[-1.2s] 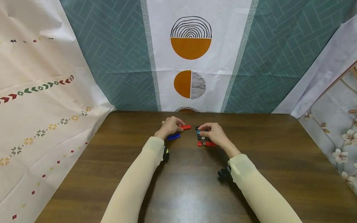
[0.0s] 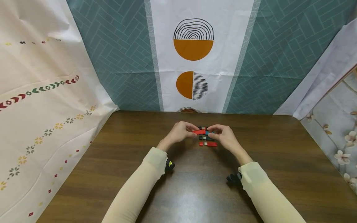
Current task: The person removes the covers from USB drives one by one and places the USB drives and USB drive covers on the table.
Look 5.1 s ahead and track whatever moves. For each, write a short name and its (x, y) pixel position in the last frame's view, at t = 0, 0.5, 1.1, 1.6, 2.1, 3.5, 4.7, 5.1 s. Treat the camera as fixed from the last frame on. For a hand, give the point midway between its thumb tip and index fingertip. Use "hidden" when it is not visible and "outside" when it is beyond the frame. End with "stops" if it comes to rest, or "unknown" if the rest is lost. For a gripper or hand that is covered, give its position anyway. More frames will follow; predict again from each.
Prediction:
red USB drive: (201, 132) (207, 136) (208, 135) (206, 135) (206, 135) (210, 133) stops

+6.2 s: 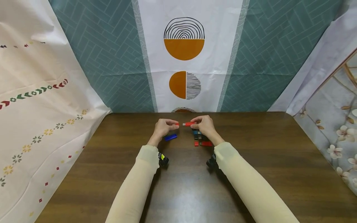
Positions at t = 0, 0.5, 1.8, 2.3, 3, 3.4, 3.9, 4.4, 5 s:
red USB drive: (189, 124) (185, 125) (182, 129) stops
left hand: (176, 125) (174, 127) (173, 129) (173, 129) (170, 130) (168, 134) (168, 137) (168, 138) (173, 137)
right hand: (189, 124) (185, 125) (182, 129) (183, 127) (185, 127) (186, 129) (182, 131) (180, 133) (185, 132)

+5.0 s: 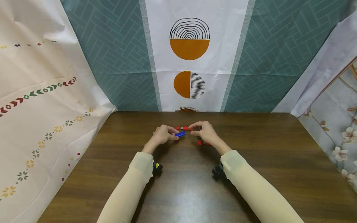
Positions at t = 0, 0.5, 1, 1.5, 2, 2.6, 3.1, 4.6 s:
blue USB drive: (181, 134) (193, 137) (202, 140) (204, 141) (205, 138) (203, 139) (203, 140) (206, 134)
blue USB drive cover: (176, 135) (187, 138) (195, 141) (198, 141) (198, 138) (196, 140) (196, 140) (189, 132)
left hand: (177, 136) (188, 140) (198, 142) (201, 142) (199, 140) (196, 140) (196, 140) (189, 133)
right hand: (188, 131) (197, 134) (202, 139) (204, 142) (205, 139) (203, 141) (203, 141) (207, 135)

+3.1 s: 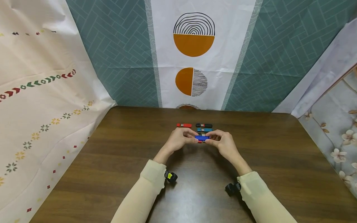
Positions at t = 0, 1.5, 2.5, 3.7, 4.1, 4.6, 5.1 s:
blue USB drive: (204, 138) (207, 132) (197, 126) (188, 130) stops
blue USB drive cover: (197, 138) (190, 130) (182, 127) (178, 129) stops
left hand: (197, 138) (190, 131) (181, 127) (176, 130) stops
right hand: (204, 139) (208, 133) (198, 126) (188, 129) stops

